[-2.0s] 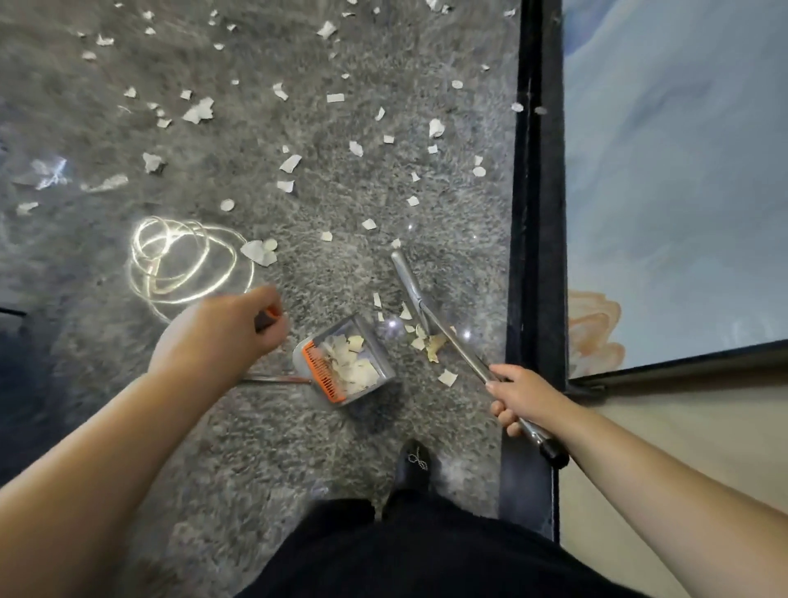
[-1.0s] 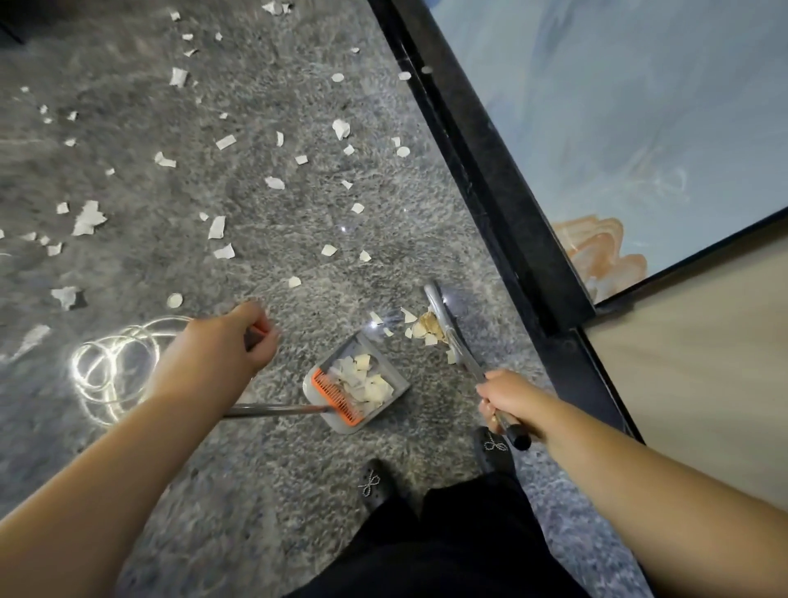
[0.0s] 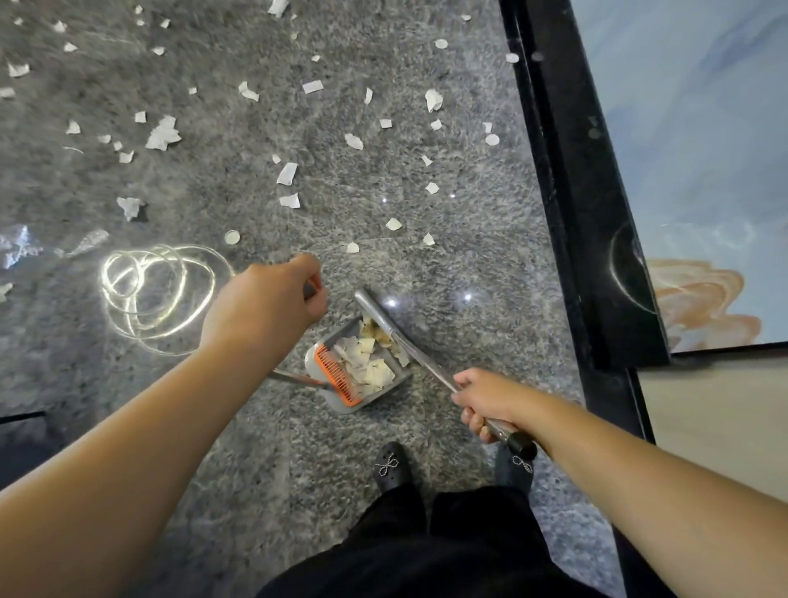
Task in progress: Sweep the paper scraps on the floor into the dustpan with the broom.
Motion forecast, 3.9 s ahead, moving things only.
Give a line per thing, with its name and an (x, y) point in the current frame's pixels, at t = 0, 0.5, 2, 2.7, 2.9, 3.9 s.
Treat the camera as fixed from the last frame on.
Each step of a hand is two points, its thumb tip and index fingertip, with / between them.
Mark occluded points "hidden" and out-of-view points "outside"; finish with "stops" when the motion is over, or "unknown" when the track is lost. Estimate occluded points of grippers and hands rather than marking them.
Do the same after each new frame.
broom with metal handle: (425, 360) (421, 385) (304, 332) (243, 222) (227, 231) (219, 337)
gray dustpan with orange comb: (359, 365) (346, 390) (163, 396) (102, 326) (90, 322) (82, 376)
pile of paper scraps: (367, 363) (355, 389) (171, 392) (108, 322) (98, 317) (87, 370)
crumpled yellow-brown scrap: (378, 333) (344, 363) (142, 375) (72, 308) (62, 304) (50, 366)
large white paper scrap: hidden hidden (190, 314) (193, 252) (184, 250) (131, 359)
left hand: (321, 284)/(307, 289) (319, 302)/(303, 311) (48, 379)/(41, 386) outside outside outside
right hand: (455, 397)/(447, 381) (459, 413)/(451, 391) (346, 352)/(340, 337) (282, 227)/(273, 231) (272, 232)/(258, 234) (260, 337)/(260, 333)

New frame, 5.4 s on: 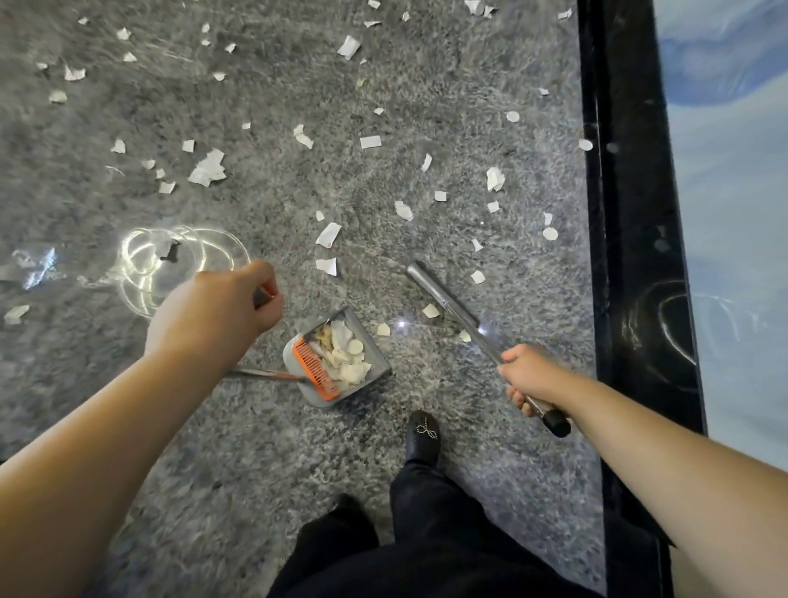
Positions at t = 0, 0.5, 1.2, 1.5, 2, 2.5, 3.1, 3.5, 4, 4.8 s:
broom with metal handle: (474, 334) (381, 386) (440, 403) (511, 366) (557, 279) (524, 302) (543, 301) (565, 237) (608, 155) (587, 120)
gray dustpan with orange comb: (337, 359) (300, 375) (345, 379) (414, 340) (467, 276) (477, 262) (475, 265) (483, 209) (521, 122) (548, 71)
pile of paper scraps: (342, 354) (306, 371) (349, 381) (419, 341) (472, 277) (481, 262) (482, 265) (490, 209) (527, 122) (554, 72)
crumpled yellow-brown scrap: (325, 337) (290, 353) (336, 357) (406, 317) (458, 257) (470, 242) (466, 244) (474, 187) (514, 103) (540, 55)
large white paper scrap: (341, 335) (311, 349) hidden hidden hidden hidden hidden hidden hidden hidden
left hand: (280, 294)/(263, 299) (267, 292)/(258, 295) (312, 298)/(302, 296) (383, 251)/(375, 253) (473, 175)/(462, 173) (483, 167)/(474, 167) (472, 167)/(461, 167) (462, 125)/(452, 125) (515, 42)/(505, 43) (525, 16)/(520, 13)
right hand: (500, 366)/(501, 352) (409, 426)/(411, 415) (461, 460)/(461, 446) (529, 415)/(528, 402) (572, 314)/(570, 311) (551, 336)/(541, 333) (571, 332)/(565, 325) (589, 265)/(583, 261) (625, 182)/(622, 178) (618, 134)/(603, 145)

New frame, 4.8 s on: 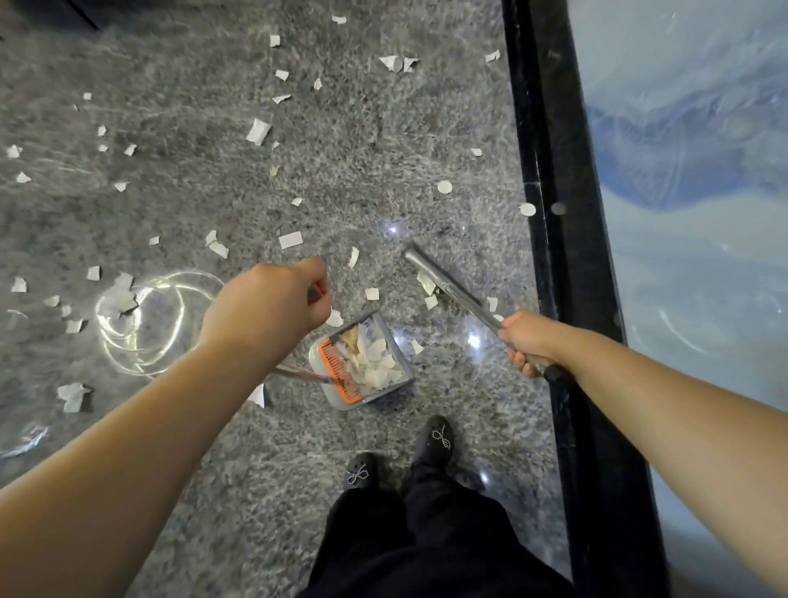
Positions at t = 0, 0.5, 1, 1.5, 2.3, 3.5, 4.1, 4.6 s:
broom with metal handle: (472, 306) (424, 398) (445, 417) (512, 355) (480, 351) (93, 487) outside outside
gray dustpan with orange comb: (362, 361) (350, 382) (338, 411) (356, 392) (383, 372) outside outside outside
pile of paper scraps: (371, 360) (360, 377) (345, 409) (362, 389) (391, 370) outside outside outside
crumpled yellow-brown scrap: (350, 339) (343, 356) (324, 386) (343, 370) (370, 351) hidden hidden hidden
crumpled white paper scrap: (426, 282) (377, 349) (371, 355) (373, 354) (377, 351) hidden hidden hidden
left hand: (324, 289)/(313, 294) (329, 285)/(319, 291) (319, 315)/(313, 317) (328, 306)/(313, 311) (327, 309)/(315, 312) outside outside outside
right hand: (506, 332)/(496, 331) (462, 433)/(454, 428) (473, 453)/(469, 444) (531, 393)/(524, 398) (514, 382)/(501, 384) (141, 484)/(145, 476) outside outside

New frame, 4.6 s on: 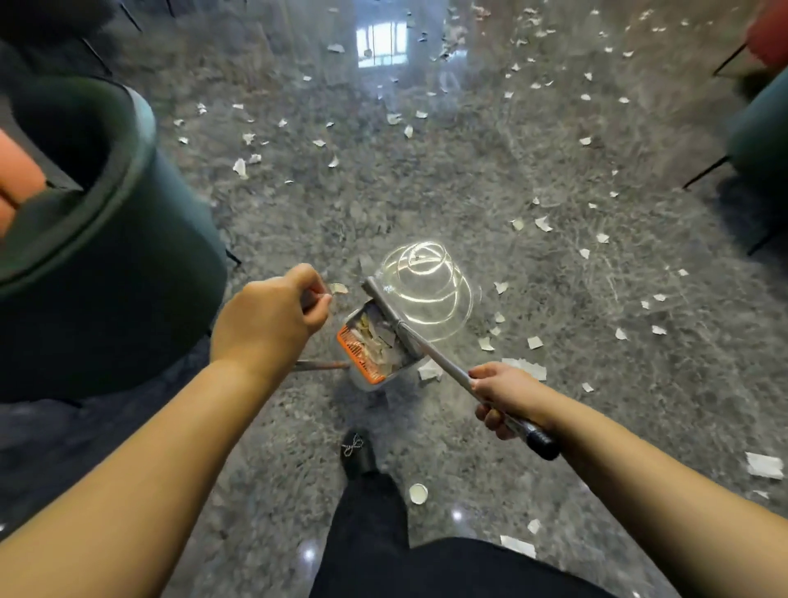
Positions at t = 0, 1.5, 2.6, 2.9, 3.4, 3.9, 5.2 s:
broom with metal handle: (436, 355) (292, 35) outside outside outside outside outside
gray dustpan with orange comb: (379, 345) outside outside outside outside outside outside
pile of paper scraps: (378, 345) outside outside outside outside outside outside
left hand: (330, 296)/(316, 296) outside outside outside outside outside outside
right hand: (472, 383)/(456, 383) (309, 39)/(306, 44) outside outside outside outside outside

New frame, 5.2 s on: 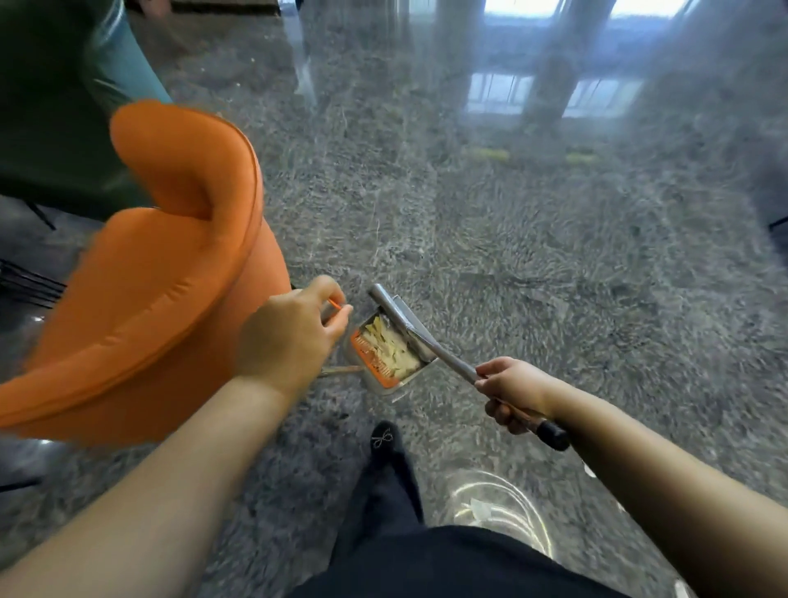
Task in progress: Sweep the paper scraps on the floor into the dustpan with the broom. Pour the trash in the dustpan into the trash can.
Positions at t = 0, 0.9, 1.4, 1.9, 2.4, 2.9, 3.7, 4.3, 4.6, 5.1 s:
broom with metal handle: (443, 354) (373, 81) (297, 17) outside outside outside outside outside outside outside
gray dustpan with orange comb: (390, 349) (334, 46) outside outside outside outside outside outside outside outside
pile of paper scraps: (390, 349) (335, 43) outside outside outside outside outside outside outside outside
left hand: (349, 308)/(337, 308) (306, 25)/(299, 23) outside outside outside outside outside outside outside outside
right hand: (478, 385)/(473, 381) (394, 90)/(389, 89) (315, 17)/(315, 24) outside outside outside outside outside outside outside

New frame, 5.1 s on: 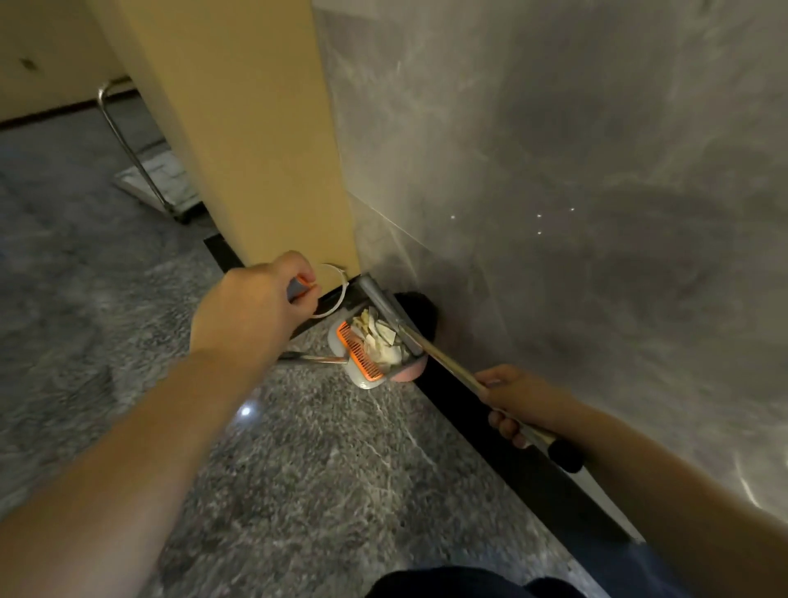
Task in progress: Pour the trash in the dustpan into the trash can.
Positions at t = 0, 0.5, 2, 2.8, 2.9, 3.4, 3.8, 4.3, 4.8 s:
broom with metal handle: (443, 360) (484, 292) (533, 268) (534, 272) (533, 273) (531, 273) (536, 269) stops
gray dustpan with orange comb: (372, 345) (437, 262) (516, 233) (519, 229) (519, 227) (507, 224) (509, 224) (512, 222) (510, 231)
pile of paper scraps: (379, 340) (443, 261) (523, 233) (528, 232) (530, 230) (522, 233) (523, 236) (537, 244) hidden
left hand: (316, 290)/(301, 283) (389, 210)/(379, 202) (511, 196)/(499, 185) (514, 199)/(504, 189) (510, 190)/(502, 178) (499, 185)/(492, 172) (502, 179)/(493, 166) (505, 175)/(494, 165) (491, 182)/(475, 174)
right hand: (478, 390)/(466, 386) (516, 313)/(505, 310) (559, 290)/(550, 292) (559, 291)/(546, 295) (560, 291)/(549, 295) (557, 293)/(545, 298) (555, 295)/(555, 290) (558, 294)/(547, 300) (553, 294)/(550, 286)

